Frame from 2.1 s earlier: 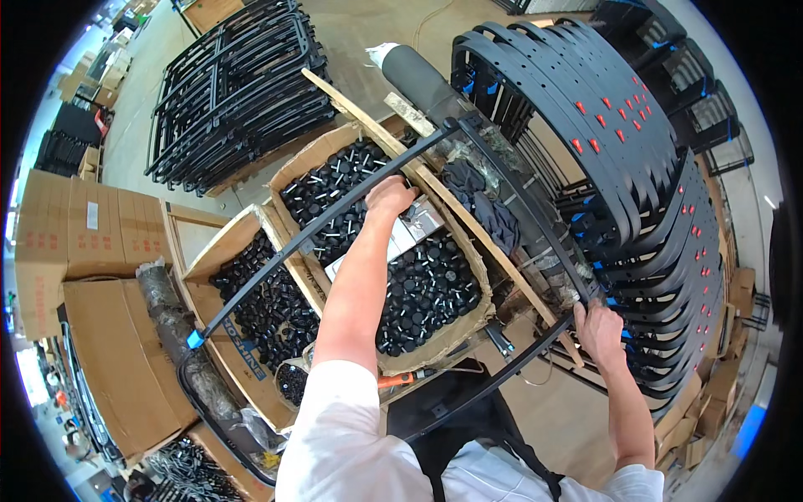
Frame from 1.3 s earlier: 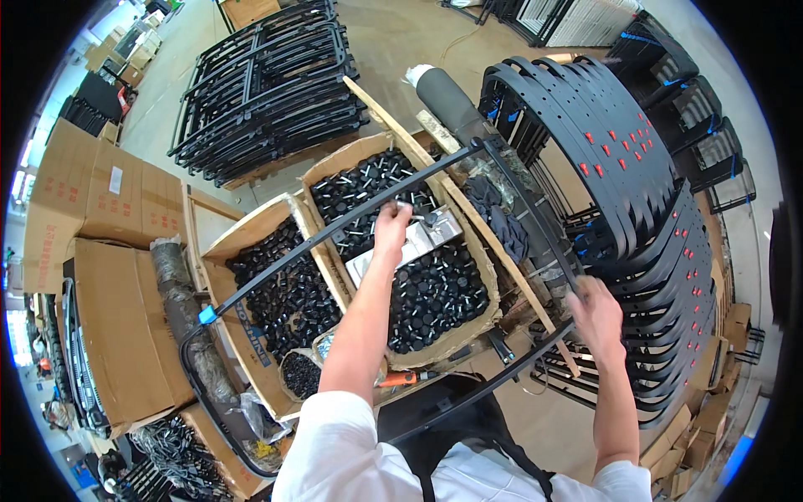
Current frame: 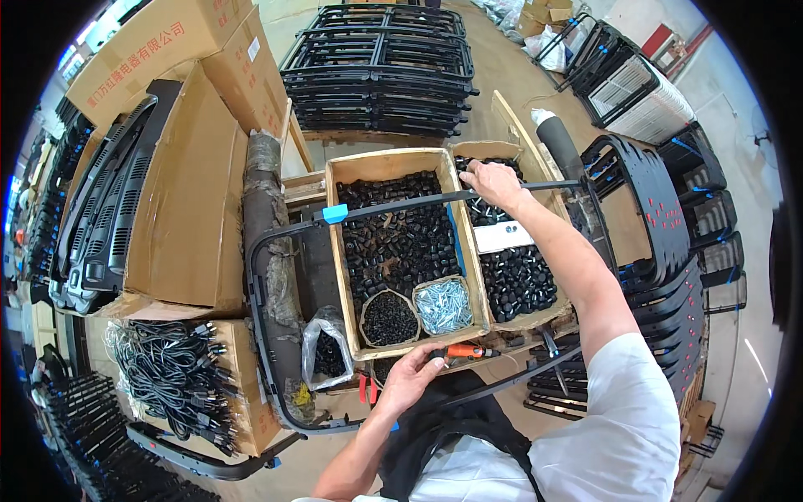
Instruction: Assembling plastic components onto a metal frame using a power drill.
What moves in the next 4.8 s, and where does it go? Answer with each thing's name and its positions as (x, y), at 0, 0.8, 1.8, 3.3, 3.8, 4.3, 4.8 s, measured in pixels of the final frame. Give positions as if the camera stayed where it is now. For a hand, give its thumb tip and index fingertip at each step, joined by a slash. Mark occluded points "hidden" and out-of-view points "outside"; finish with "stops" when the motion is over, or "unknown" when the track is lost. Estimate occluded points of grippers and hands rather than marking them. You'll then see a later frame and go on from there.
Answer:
black round threaded foot knob: (437, 358) (495, 384) (516, 375) (520, 372) (522, 378) (523, 384) (523, 384)
left hand: (442, 362)/(443, 347) (495, 393)/(495, 376) (512, 381)/(520, 368) (527, 380)/(522, 366) (534, 376)/(531, 369) (422, 399)/(409, 379) (176, 354)/(177, 349)
right hand: (465, 178)/(474, 174) (452, 171)/(466, 167) (470, 188)/(477, 180) (473, 178)/(472, 173) (461, 184)/(462, 178) (498, 335)/(499, 324) (519, 374)/(537, 366)

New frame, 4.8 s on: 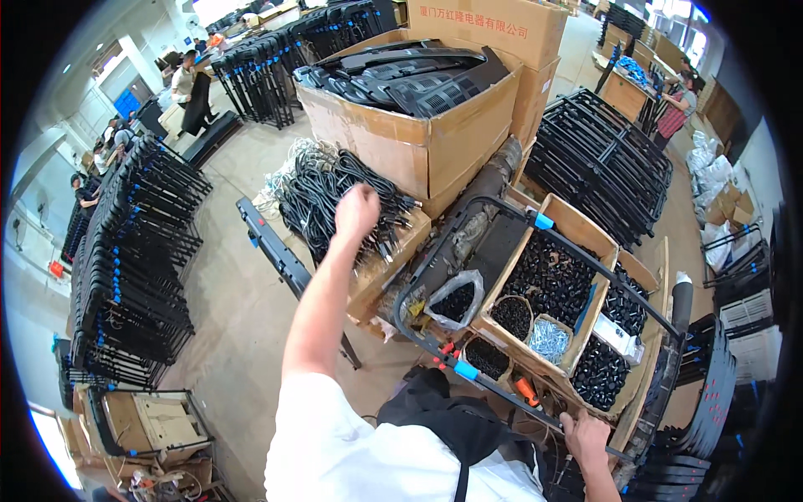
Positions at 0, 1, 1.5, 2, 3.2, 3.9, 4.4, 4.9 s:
black power cord: hidden (287, 94) (320, 138) hidden (488, 335) (468, 370) (498, 411) (477, 441)
left hand: (373, 194)/(371, 194) (313, 119)/(321, 122) (325, 104)/(336, 120) unknown
right hand: (562, 425)/(575, 432) (578, 445)/(582, 439) (573, 455)/(576, 450) (566, 447)/(568, 446) (559, 300)/(547, 300) (598, 300)/(581, 299) (506, 423)/(484, 434) (488, 445)/(471, 458)

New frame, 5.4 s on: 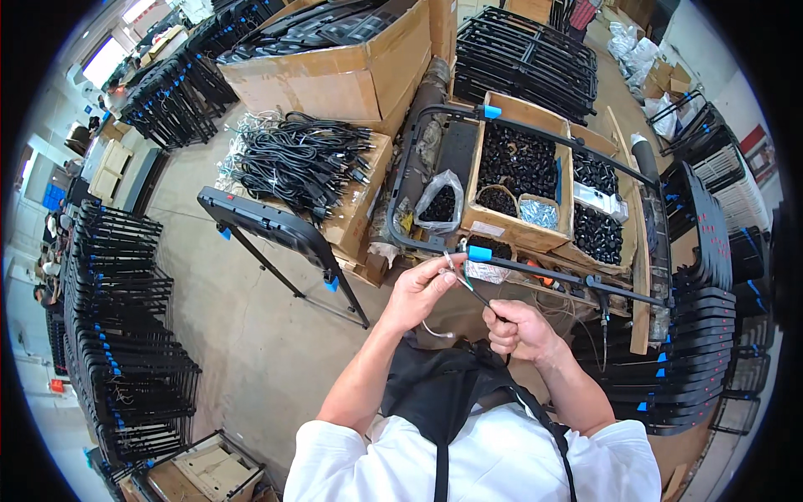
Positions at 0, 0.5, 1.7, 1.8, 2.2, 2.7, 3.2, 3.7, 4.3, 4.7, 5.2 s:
black power cord: (484, 302) (449, 312) (442, 300) (443, 299) (436, 294) (426, 291) (420, 282) (416, 277) (426, 228) (417, 242) (419, 238)
left hand: (455, 278)/(462, 261) (433, 290)/(436, 285) (419, 260)/(429, 268) (418, 259)/(429, 266) (419, 261)/(428, 268) (416, 303)/(426, 302) (405, 307)/(411, 319) (402, 309)/(410, 311) (417, 267)/(420, 272) (420, 270)/(416, 278) (419, 265)/(427, 267)
right hand: (498, 300)/(494, 320) (449, 307)/(456, 321) (443, 292)/(440, 303) (444, 291)/(441, 303) (439, 290)/(435, 303) (428, 271)/(414, 279) (427, 245)/(440, 254) (434, 229)/(435, 241) (447, 167)/(443, 181) (413, 219)/(422, 231) (414, 210)/(424, 221)

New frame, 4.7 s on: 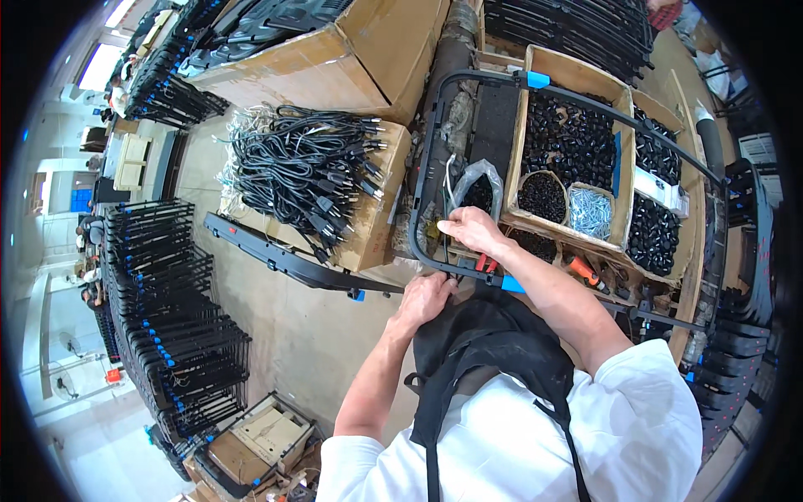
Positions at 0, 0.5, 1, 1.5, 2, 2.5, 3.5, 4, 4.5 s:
black power cord: (447, 248) (450, 244) (454, 240) (454, 240) (455, 241) (454, 243) (460, 245) (450, 239) (447, 276)
left hand: (450, 282)/(447, 285) (449, 276)/(458, 278) (453, 275)/(461, 275) unknown
right hand: (440, 226)/(452, 234) (442, 212)/(455, 222) (486, 206)/(485, 207) (466, 213)/(478, 209) (479, 214)/(482, 211) (491, 272)/(491, 262) (460, 284)/(459, 277) (442, 280)/(443, 273) (447, 283)/(443, 274)

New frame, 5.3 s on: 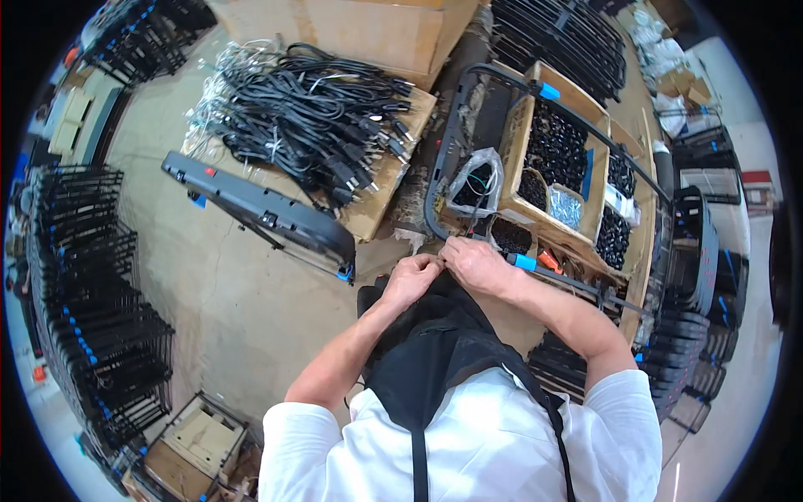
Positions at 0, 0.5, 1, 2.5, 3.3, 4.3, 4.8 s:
black power cord: (469, 226) (449, 234) (454, 234) (447, 239) stops
red-handled pliers: hidden (463, 235) (460, 287) (450, 280) (446, 278) (466, 255) (469, 242)
left hand: (439, 263)/(443, 264) (433, 261)/(436, 268) (440, 260)/(445, 267) (462, 215)/(445, 206) (471, 216)/(452, 213) (495, 184)/(490, 164) outside
right hand: (451, 266)/(450, 260) (452, 245)/(464, 236) (450, 297)/(455, 294) (441, 302)/(460, 265) (424, 299)/(448, 260) (466, 255)/(465, 255) (464, 283)/(463, 285)

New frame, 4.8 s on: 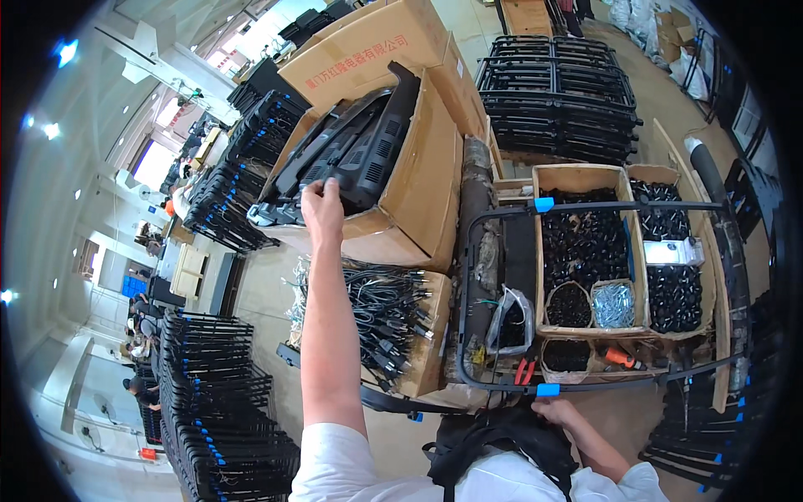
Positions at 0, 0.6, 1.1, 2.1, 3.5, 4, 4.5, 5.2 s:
black vented plastic cover: (370, 144) (356, 180) (528, 302) (483, 299) (484, 289) stops
orange power screwdriver: (619, 358) (619, 358) (619, 358) hidden (647, 363) (658, 412) (692, 379) (575, 358)
handful of small black screws: hidden hidden hidden hidden hidden (580, 367) (592, 355) (528, 360)
left hand: (329, 179)/(321, 183) (208, 158)/(213, 146) (411, 257)/(407, 236) (487, 350)/(484, 338) (572, 364)/(569, 369) (589, 359)/(591, 366) (595, 340)/(602, 344) (519, 338)/(528, 341)
right hand: (534, 408)/(537, 408) (597, 293)/(623, 232) (532, 320)/(533, 318) (576, 306)/(579, 297) (630, 360)/(627, 363) (635, 415)/(644, 404) (661, 384)/(682, 356) (566, 363)/(570, 329)

